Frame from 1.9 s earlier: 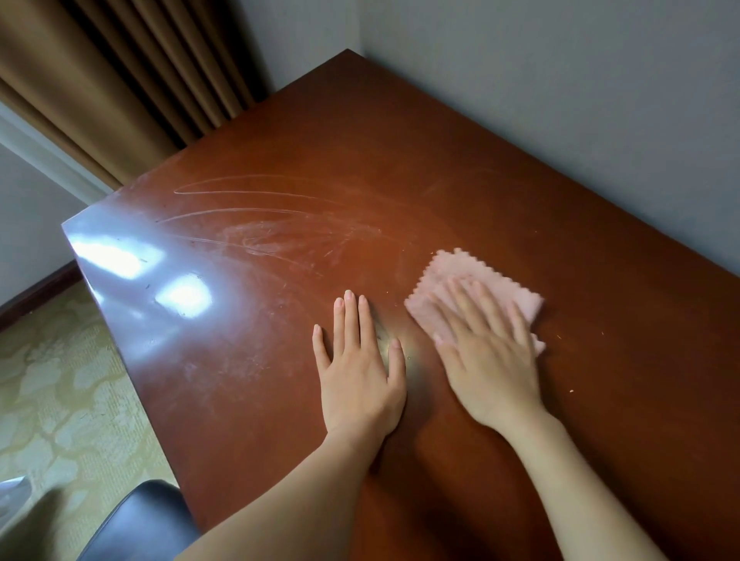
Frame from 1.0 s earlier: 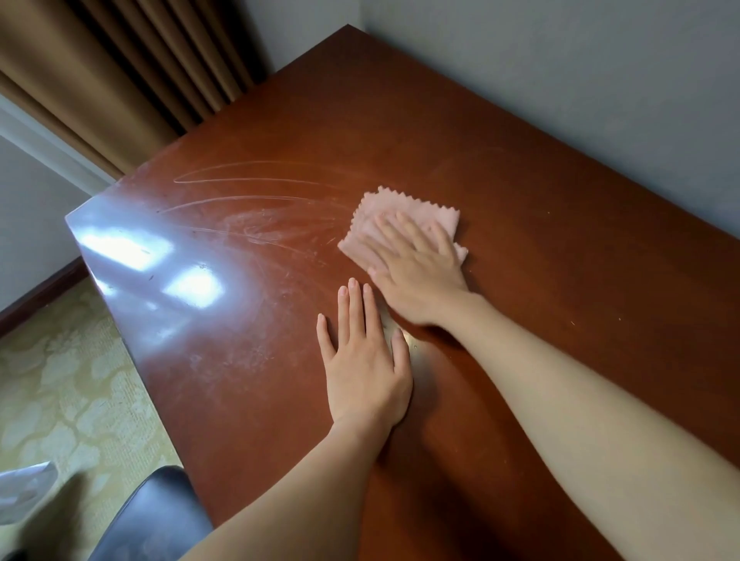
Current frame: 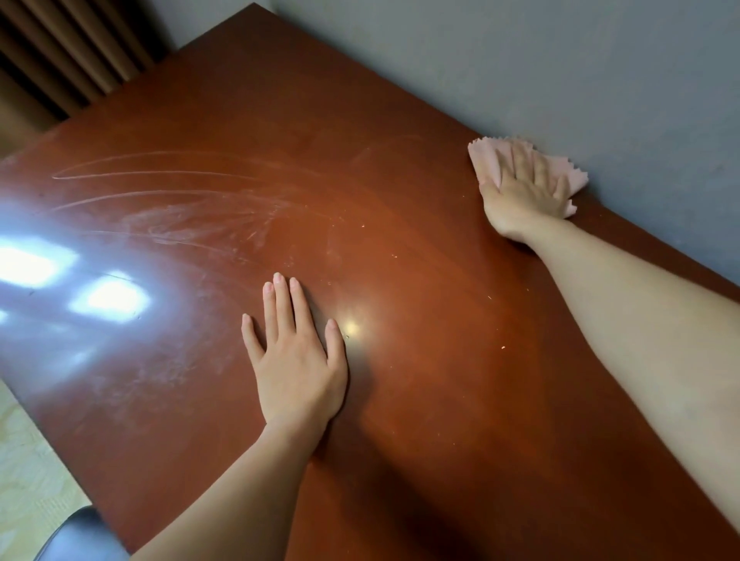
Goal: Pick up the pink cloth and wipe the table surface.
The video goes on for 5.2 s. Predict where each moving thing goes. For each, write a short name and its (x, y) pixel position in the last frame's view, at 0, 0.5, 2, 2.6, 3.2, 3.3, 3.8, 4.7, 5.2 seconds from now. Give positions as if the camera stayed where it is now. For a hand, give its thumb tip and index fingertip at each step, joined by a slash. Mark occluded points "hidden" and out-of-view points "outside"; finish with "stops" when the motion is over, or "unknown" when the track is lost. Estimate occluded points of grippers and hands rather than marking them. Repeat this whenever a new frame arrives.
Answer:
pink cloth with zigzag edges: (527, 178) (465, 370) (477, 331) (456, 549) outside (225, 551) (116, 380) (187, 409) (158, 327)
left hand: (326, 320)/(287, 273) (325, 322)/(288, 278) (330, 340)/(306, 283) outside/(391, 517) (139, 540)/(96, 477) (108, 496)/(57, 463) (18, 394)/(36, 391) (115, 405)/(57, 388) (89, 338)/(39, 319)
right hand: (488, 178)/(500, 147) (431, 424)/(418, 368) (446, 361)/(448, 312) outside outside outside (88, 439)/(64, 393) (146, 467)/(132, 410) (127, 376)/(109, 326)

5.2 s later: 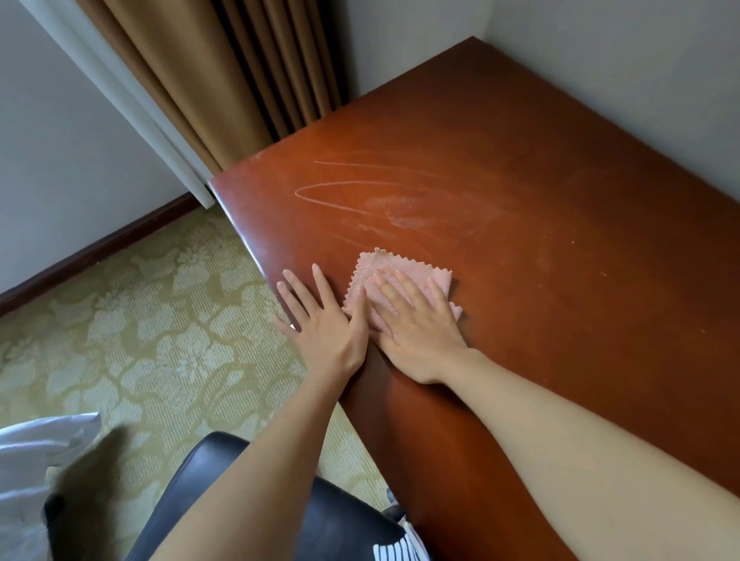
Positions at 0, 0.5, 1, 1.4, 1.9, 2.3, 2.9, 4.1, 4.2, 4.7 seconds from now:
pink cloth with zigzag edges: (400, 290) (445, 302) (545, 412) (528, 315) (615, 225) (582, 261) (476, 336) (416, 162) (422, 148) (402, 153)
left hand: (358, 287)/(311, 266) (388, 303)/(348, 264) (481, 377)/(436, 316) (456, 289)/(418, 242) (508, 227)/(493, 180) (494, 276)/(479, 231) (401, 278)/(391, 236) (366, 141)/(367, 121) (367, 136)/(367, 118) (332, 118)/(336, 114)
right hand: (373, 323)/(363, 282) (414, 334)/(411, 290) (488, 428)/(497, 374) (486, 329)/(490, 289) (569, 227)/(591, 199) (532, 271)/(553, 237) (431, 350)/(435, 309) (379, 164)/(394, 141) (387, 152)/(402, 130) (368, 155)/(387, 133)

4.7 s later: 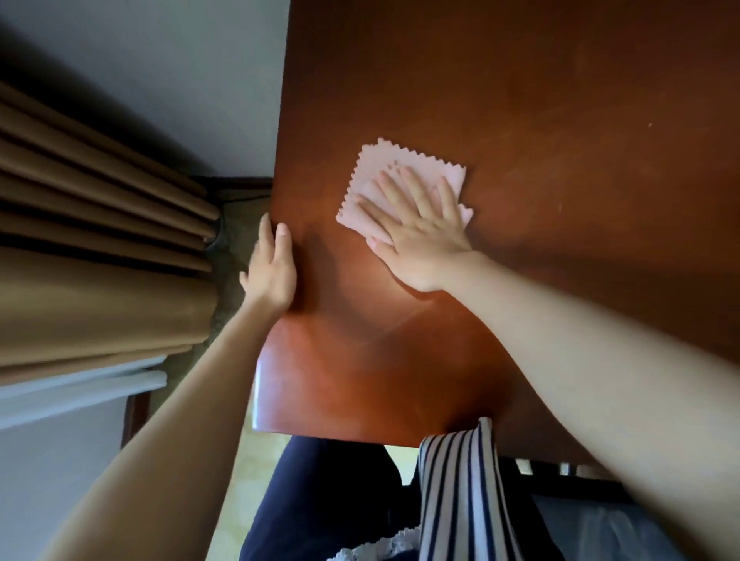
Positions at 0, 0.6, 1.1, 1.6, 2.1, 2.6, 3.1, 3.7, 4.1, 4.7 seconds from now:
pink cloth with zigzag edges: (404, 194) (348, 374) (494, 383) (305, 393) (297, 294) (320, 346) (492, 422) (464, 379) (364, 368) (501, 274)
left hand: (280, 227)/(263, 214) (283, 329)/(269, 288) (269, 319)/(273, 283) (251, 340)/(256, 302) (227, 328)/(250, 297) (261, 337)/(263, 296) (346, 348)/(351, 284) (339, 336)/(344, 276) (331, 334)/(328, 270) (336, 333)/(334, 271)
right hand: (371, 231)/(360, 187) (298, 396)/(318, 350) (448, 370)/(481, 335) (261, 419)/(265, 370) (267, 315)/(254, 273) (279, 367)/(289, 323) (447, 415)/(476, 383) (414, 368)/(444, 330) (318, 388)/(335, 339) (457, 274)/(488, 242)

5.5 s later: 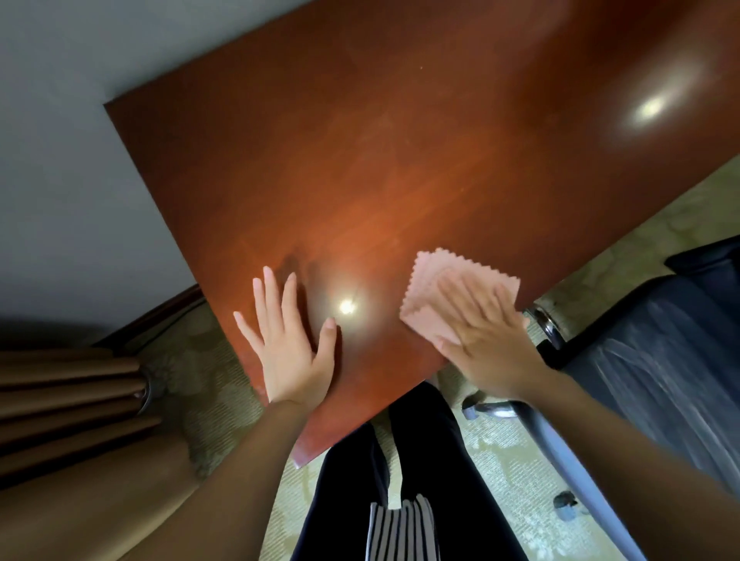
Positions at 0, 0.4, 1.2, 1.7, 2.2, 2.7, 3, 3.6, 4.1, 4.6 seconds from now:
pink cloth with zigzag edges: (459, 301) (488, 175) (482, 244) (572, 219) (530, 245) (430, 202) (388, 137) (403, 162) (420, 191) (424, 70)
left hand: (329, 315)/(292, 272) (376, 225)/(345, 188) (380, 217)/(367, 183) (384, 219)/(373, 185) (389, 221)/(371, 190) (374, 213)/(339, 187) (373, 215)/(336, 192) (371, 213)/(334, 191) (375, 210)/(337, 191) (389, 183)/(356, 153)
right hand: (438, 331)/(430, 283) (460, 199)/(464, 160) (442, 277)/(449, 234) (537, 227)/(565, 190) (487, 265)/(509, 227) (402, 236)/(392, 203) (373, 171)/(360, 141) (388, 196)/(380, 158) (407, 227)/(388, 194) (408, 96)/(403, 63)

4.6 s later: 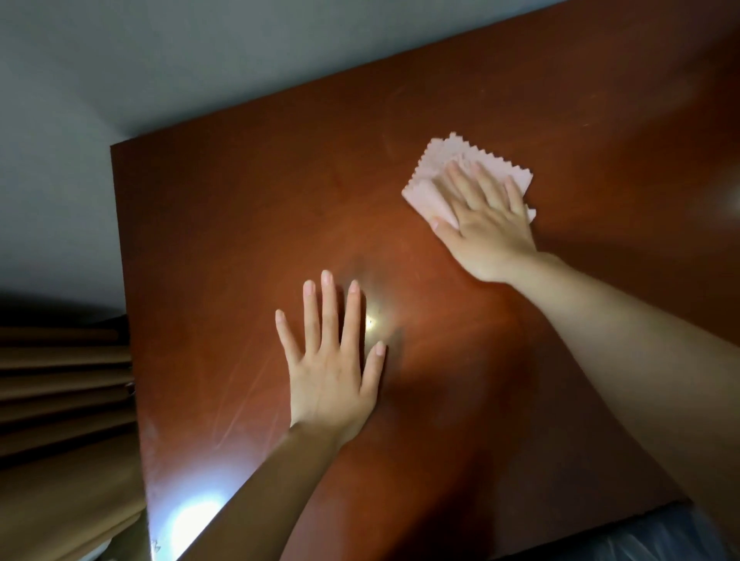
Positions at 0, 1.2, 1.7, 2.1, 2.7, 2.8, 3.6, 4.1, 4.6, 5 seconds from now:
pink cloth with zigzag edges: (467, 185) (513, 184) (504, 222) (526, 200) (541, 216) (540, 192) (530, 171) (507, 237) (500, 197) (501, 255)
left hand: (375, 334)/(347, 282) (419, 241)/(395, 195) (417, 240)/(396, 194) (419, 239)/(397, 192) (418, 240)/(397, 192) (418, 240)/(397, 192) (418, 238)/(397, 190) (418, 238)/(395, 191) stops
right hand: (438, 213)/(444, 169) (479, 206)/(485, 169) (479, 247)/(476, 216) (499, 216)/(514, 178) (509, 235)/(520, 200) (506, 214)/(518, 179) (493, 187)/(504, 153) (475, 256)/(478, 218) (469, 220)/(472, 184) (470, 284)/(466, 242)

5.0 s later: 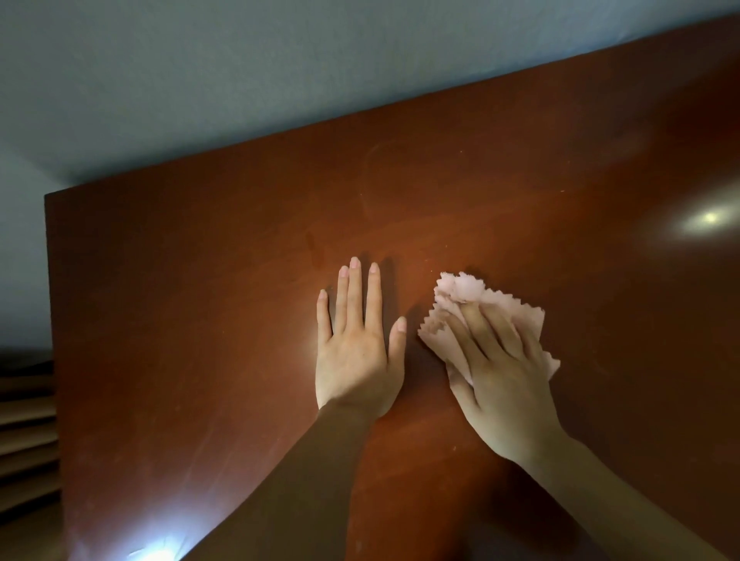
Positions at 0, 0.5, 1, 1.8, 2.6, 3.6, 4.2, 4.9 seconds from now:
pink cloth with zigzag edges: (484, 329) (406, 189) (399, 196) (486, 177) (443, 252) outside (192, 461) outside
left hand: (397, 313)/(368, 262) (397, 309)/(369, 264) (395, 310)/(366, 265) (396, 307)/(368, 263) (400, 316)/(370, 262) outside/(61, 555) outside/(84, 536) outside
right hand: (453, 359)/(448, 312) (376, 205)/(375, 163) (372, 222)/(364, 191) (450, 191)/(460, 150) (400, 270)/(404, 224) outside (156, 504)/(150, 437) outside

